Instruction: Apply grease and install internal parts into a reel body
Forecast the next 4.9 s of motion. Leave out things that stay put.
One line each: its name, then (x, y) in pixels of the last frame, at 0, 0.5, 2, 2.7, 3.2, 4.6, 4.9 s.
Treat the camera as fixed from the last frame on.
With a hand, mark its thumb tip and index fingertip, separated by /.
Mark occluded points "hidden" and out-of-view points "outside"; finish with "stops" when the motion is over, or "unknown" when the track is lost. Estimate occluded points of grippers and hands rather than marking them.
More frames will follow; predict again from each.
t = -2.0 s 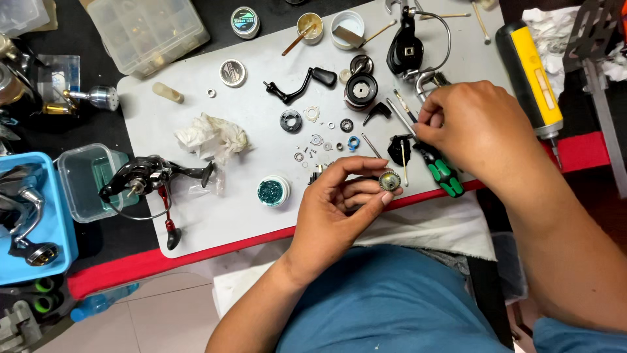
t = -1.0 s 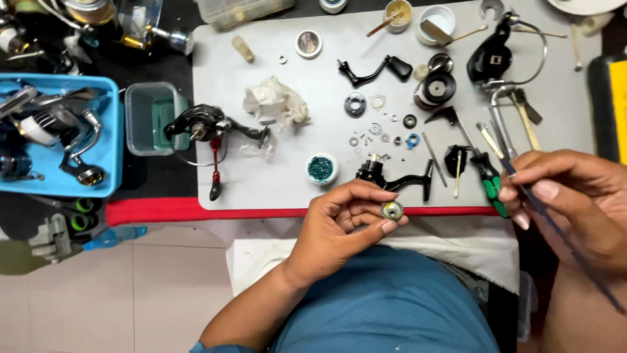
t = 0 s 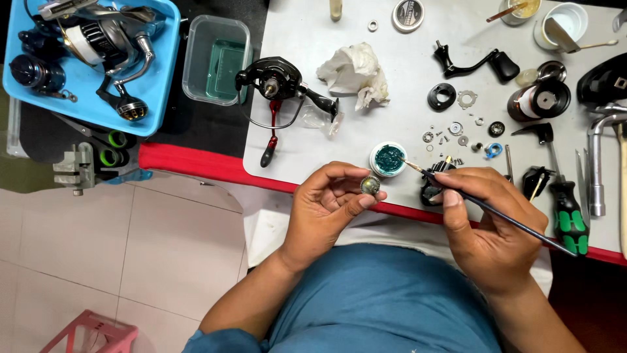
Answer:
small metal drive gear: (369, 185) (371, 181) (397, 207) (402, 212) (403, 226) (404, 219) (404, 204)
thin dark-handled paintbrush: (488, 207) (480, 204) (520, 237) (519, 256) (516, 214) (531, 223) (534, 220)
left hand: (370, 202)/(365, 175) (369, 196)/(371, 169) (393, 221)/(388, 197) (397, 224)/(397, 201) (397, 223)/(413, 210) (400, 225)/(412, 202) (398, 213)/(404, 190)
right hand: (451, 189)/(444, 179) (440, 185)/(432, 178) (475, 222)/(470, 222) (466, 230)/(466, 225) (468, 217)/(462, 215) (498, 226)/(494, 219) (499, 215)/(496, 213)

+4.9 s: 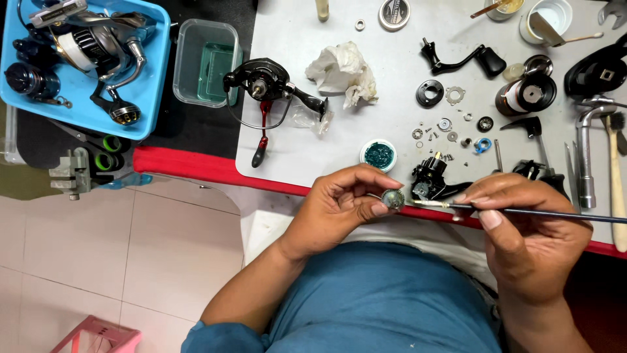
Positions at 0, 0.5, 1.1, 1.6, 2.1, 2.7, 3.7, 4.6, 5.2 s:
small metal drive gear: (393, 199) (400, 189) (393, 185) (379, 184) (365, 152) (382, 172) (366, 155) (364, 151) (363, 156)
thin dark-handled paintbrush: (519, 211) (521, 239) (529, 234) (502, 252) (450, 212) (496, 197) (480, 214) (498, 206) (508, 210)
left hand: (387, 208)/(392, 186) (394, 201)/(396, 177) (389, 200)/(381, 179) (380, 200)/(365, 182) (374, 167)/(363, 137) (386, 184)/(381, 157) (368, 166)/(365, 142) (363, 157)/(364, 130) (365, 170)/(358, 125)
right hand: (485, 208)/(482, 206) (464, 212)/(467, 213) (473, 208)/(465, 209) (459, 228)/(450, 229) (416, 189)/(414, 191) (469, 191)/(468, 184) (438, 194)/(440, 195) (460, 191)/(458, 190) (470, 197)/(468, 194)

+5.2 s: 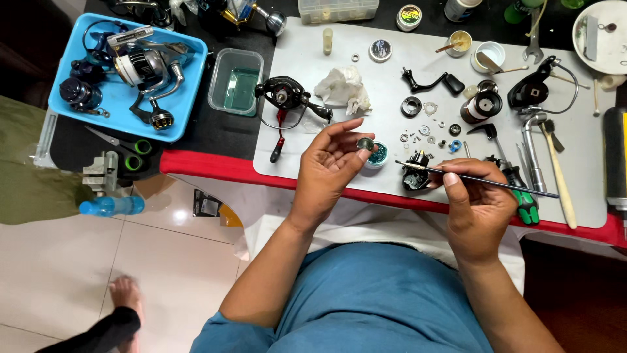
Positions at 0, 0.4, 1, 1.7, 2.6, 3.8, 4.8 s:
small metal drive gear: (365, 145) (379, 156) (382, 166) (358, 146) (376, 158) (360, 149) (376, 163)
thin dark-handled paintbrush: (477, 179) (478, 178) (476, 189) (458, 189) (464, 168) (456, 181) (464, 173)
left hand: (367, 154)/(360, 122) (380, 167)/(381, 143) (383, 172)/(378, 161) (361, 150)/(353, 134) (379, 166)/(376, 149) (364, 155)/(360, 136) (378, 167)/(378, 154)
right hand: (449, 172)/(447, 172) (455, 177)/(458, 169) (448, 183)/(448, 183) (425, 176)/(427, 178) (443, 169)/(446, 163) (420, 168)/(423, 170) (437, 172)/(442, 170)

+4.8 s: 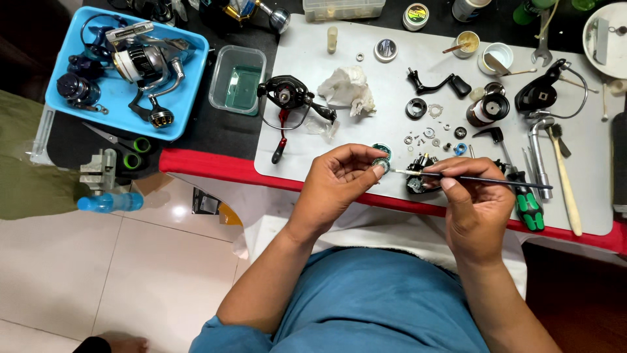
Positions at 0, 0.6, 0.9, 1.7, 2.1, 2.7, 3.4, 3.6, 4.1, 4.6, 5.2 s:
small metal drive gear: (381, 166) (380, 164) (359, 150) (376, 163) (381, 164) (386, 168) (396, 173) (382, 157) (366, 148) (388, 163) (389, 165)
thin dark-handled paintbrush: (471, 178) (471, 186) (453, 184) (467, 180) (472, 188) (456, 215) (490, 194) (489, 191) (440, 183) (477, 174) (478, 178)
left hand: (383, 170)/(383, 157) (382, 170)/(384, 155) (363, 155)/(362, 134) (378, 168)/(375, 152) (382, 172)/(380, 154) (389, 179)/(389, 162) (392, 182)/(398, 164) (378, 169)/(382, 142) (365, 158)/(366, 137) (385, 175)/(387, 155) (386, 176)/(391, 156)
right hand: (443, 177)/(448, 175) (436, 178)/(438, 180) (419, 172)/(423, 174) (437, 172)/(442, 175) (434, 178)/(440, 180) (420, 195)/(425, 195) (459, 189)/(460, 189) (452, 180)/(455, 182) (409, 169)/(411, 172) (454, 176)/(456, 171) (449, 180)/(454, 174)

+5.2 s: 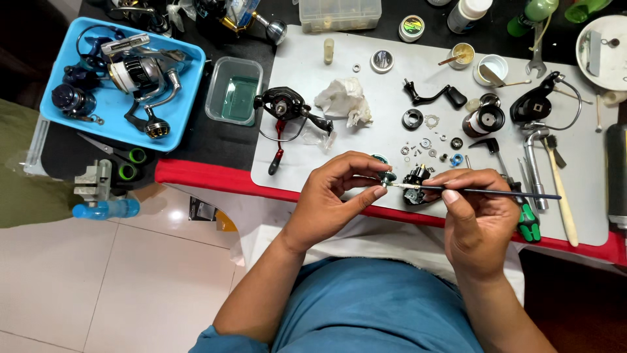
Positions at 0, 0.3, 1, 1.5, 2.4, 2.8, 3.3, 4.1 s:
small metal drive gear: (387, 178) (380, 170) (376, 167) (391, 180) (390, 182) (363, 160) (370, 164) (386, 175)
thin dark-handled paintbrush: (475, 191) (483, 195) (479, 194) (484, 200) (492, 215) (453, 202) (469, 193) (478, 198)
left hand: (383, 190)/(388, 169) (377, 181)/(383, 162) (373, 180)/(373, 152) (387, 192)/(393, 171) (385, 192)/(389, 174) (363, 171)/(358, 152) (369, 176)/(369, 153) (383, 186)/(382, 167)
right hand: (447, 193)/(452, 187) (449, 190)/(451, 189) (449, 188)/(452, 187) (451, 197)/(459, 194) (454, 205)/(456, 207) (416, 186)/(421, 191) (438, 186)/(439, 185) (448, 194)/(451, 193)

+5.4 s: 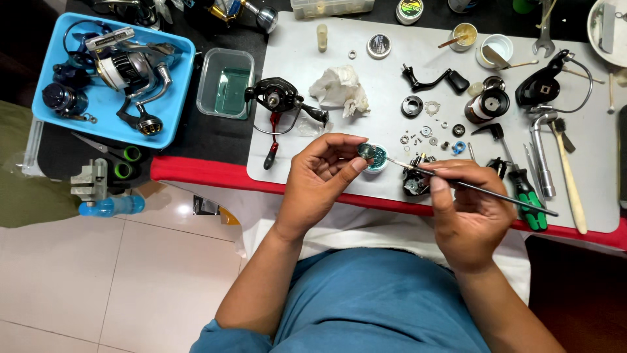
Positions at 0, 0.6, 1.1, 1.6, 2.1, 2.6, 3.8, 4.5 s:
small metal drive gear: (365, 151) (382, 162) (382, 163) (371, 163) (376, 183) (464, 210) (454, 213) (439, 216)
thin dark-handled paintbrush: (471, 186) (479, 184) (477, 193) (505, 190) outside (616, 192) (585, 173) (585, 173)
left hand: (364, 161)/(361, 140) (377, 173)/(375, 155) (377, 172)/(374, 157) (366, 168)/(363, 154) (374, 192)/(366, 176) (460, 219)/(456, 203) (440, 212)/(453, 211) (426, 216)/(441, 210)
right hand: (432, 174)/(437, 174) (444, 179)/(450, 177) (440, 185)/(445, 185) (481, 182)/(483, 178) outside (618, 207)/(613, 194) (464, 224)/(469, 219) (445, 220)/(451, 218)

